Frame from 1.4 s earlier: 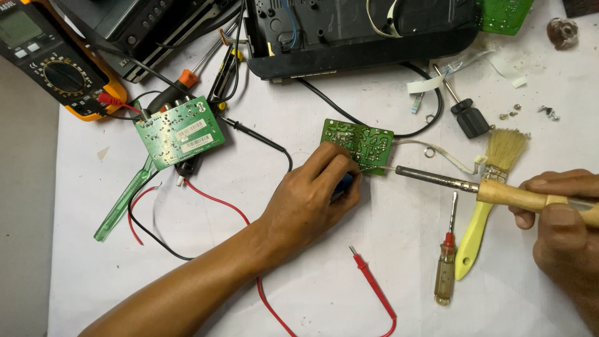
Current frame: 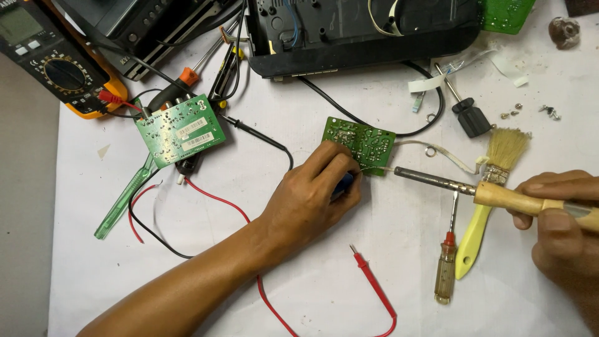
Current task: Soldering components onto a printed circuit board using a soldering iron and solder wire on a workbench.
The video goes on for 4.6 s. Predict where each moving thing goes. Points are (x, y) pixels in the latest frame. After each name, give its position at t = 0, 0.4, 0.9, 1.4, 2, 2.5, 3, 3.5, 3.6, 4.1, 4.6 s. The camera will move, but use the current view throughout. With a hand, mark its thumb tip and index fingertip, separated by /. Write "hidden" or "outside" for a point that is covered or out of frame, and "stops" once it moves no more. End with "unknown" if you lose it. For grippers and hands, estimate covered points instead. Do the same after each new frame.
right hand: (551, 205)/(539, 195) (547, 217)/(532, 199) (549, 221)/(533, 199) (548, 215)/(531, 196) (558, 212)/(539, 196) (563, 207)/(546, 196) (552, 212)/(535, 198) (543, 212)/(529, 197) stops

